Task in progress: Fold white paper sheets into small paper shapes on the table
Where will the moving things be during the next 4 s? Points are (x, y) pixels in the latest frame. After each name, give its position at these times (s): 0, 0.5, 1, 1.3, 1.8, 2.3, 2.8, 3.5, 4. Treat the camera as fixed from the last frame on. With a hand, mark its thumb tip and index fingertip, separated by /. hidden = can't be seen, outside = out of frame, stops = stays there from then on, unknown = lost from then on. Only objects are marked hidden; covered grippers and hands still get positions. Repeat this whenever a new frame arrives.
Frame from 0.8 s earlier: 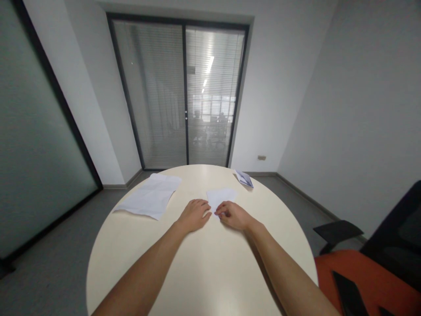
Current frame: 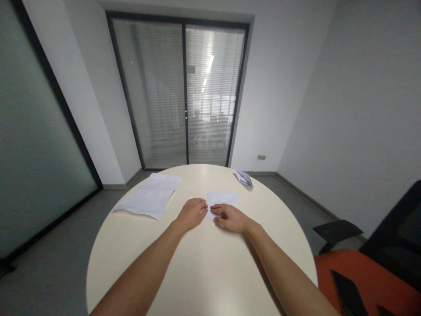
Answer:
right hand: (215, 219)/(209, 217) (217, 222)/(210, 211) (217, 221)/(210, 211) (218, 216)/(214, 207) (212, 221)/(210, 208) (212, 214)/(210, 203) (229, 207)/(228, 200) (234, 205)/(234, 201) (233, 204)/(230, 199)

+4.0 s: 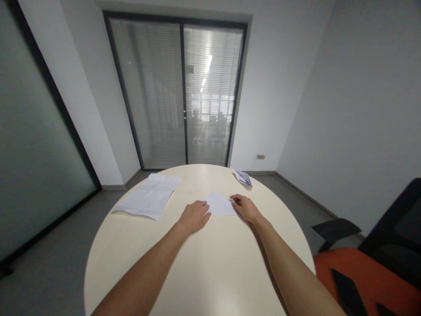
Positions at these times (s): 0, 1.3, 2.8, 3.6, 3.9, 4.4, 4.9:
left hand: (209, 213)/(209, 211) (208, 211)/(206, 207) (200, 204)/(202, 205) (197, 202)/(198, 202) (195, 203)/(199, 200) (194, 204)/(199, 198) (202, 210)/(207, 209)
right hand: (233, 203)/(230, 199) (219, 213)/(221, 200) (230, 206)/(227, 203) (230, 203)/(227, 201) (230, 202)/(228, 201) (230, 201)/(229, 199) (232, 201)/(228, 196)

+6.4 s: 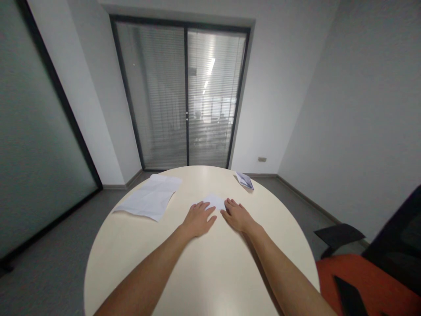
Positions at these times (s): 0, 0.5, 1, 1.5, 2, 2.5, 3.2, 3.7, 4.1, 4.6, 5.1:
left hand: (215, 217)/(215, 208) (210, 214)/(212, 209) (209, 213)/(210, 210) (210, 212)/(211, 209) (209, 211)/(210, 209) (211, 209)/(211, 209) (208, 210)/(210, 210) (209, 203)/(209, 189) (210, 205)/(205, 185) (209, 206)/(207, 188) (207, 208)/(211, 187)
right hand: (222, 211)/(224, 203) (223, 212)/(218, 210) (222, 211)/(219, 210) (219, 213)/(214, 212) (226, 209)/(224, 210) (216, 211)/(213, 210) (221, 208)/(217, 208) (224, 203)/(220, 201) (227, 199)/(222, 196) stops

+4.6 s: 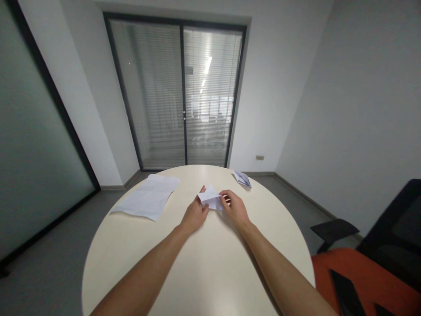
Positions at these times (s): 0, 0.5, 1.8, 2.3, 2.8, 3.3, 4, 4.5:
small folded white paper: (211, 197) (214, 198) (210, 212) (212, 211) (211, 205) (207, 203) (209, 202) (213, 207)
left hand: (207, 205)/(205, 187) (206, 207)/(209, 186) (202, 197)/(201, 199) (204, 196)/(203, 196) (200, 193)/(200, 195) (198, 190)/(196, 193) (197, 192)/(195, 190) (211, 214)/(215, 210)
right hand: (222, 198)/(219, 196) (224, 199)/(221, 194) (220, 208)/(209, 202) (222, 204)/(212, 197) (225, 194)/(220, 191) (215, 208)/(215, 195) (217, 204)/(219, 202) (219, 207)/(219, 211)

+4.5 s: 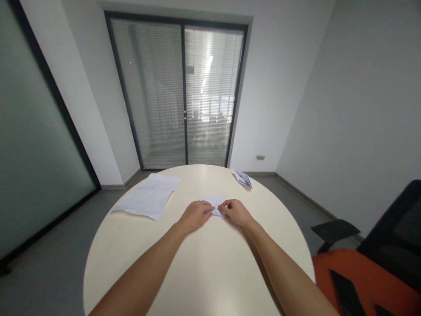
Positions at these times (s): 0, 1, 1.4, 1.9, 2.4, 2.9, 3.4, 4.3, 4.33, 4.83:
small folded white paper: (214, 206) (214, 209) (216, 211) (217, 212) (212, 207) (211, 207) (212, 208) (213, 207) (213, 207) (217, 217)
left hand: (211, 214)/(216, 209) (214, 217)/(214, 213) (215, 220)/(217, 218) (214, 222)/(217, 219) (212, 215)/(213, 214) (211, 215)/(211, 204) (211, 216)/(214, 207) (212, 216)/(213, 210) (212, 216)/(214, 211) (215, 227)/(218, 219)
right hand: (219, 206)/(220, 210) (218, 217)/(213, 206) (218, 218)/(214, 204) (220, 212)/(216, 203) (217, 217)/(212, 208) (215, 219)/(212, 204) (215, 221)/(211, 207) (217, 220)/(212, 218) (217, 219)/(213, 218) (220, 212)/(214, 205)

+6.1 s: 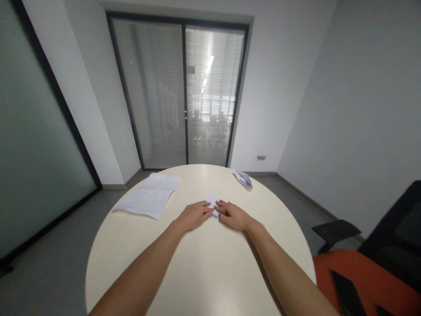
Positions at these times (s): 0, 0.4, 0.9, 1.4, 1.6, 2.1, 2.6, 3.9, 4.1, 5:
left hand: (212, 214)/(215, 212) (210, 212)/(213, 211) (207, 210)/(211, 209) (204, 205)/(207, 204) (203, 205)/(207, 202) (203, 208)/(211, 199) (204, 210)/(212, 209) (205, 210)/(209, 209) (205, 210)/(209, 209) (202, 201)/(202, 189)
right hand: (219, 217)/(211, 211) (217, 218)/(212, 212) (218, 210)/(215, 212) (220, 206)/(217, 207) (220, 205)/(216, 202) (221, 206)/(216, 197) (218, 208)/(213, 206) (227, 206)/(226, 209) (226, 205)/(225, 208) (223, 202)/(219, 199)

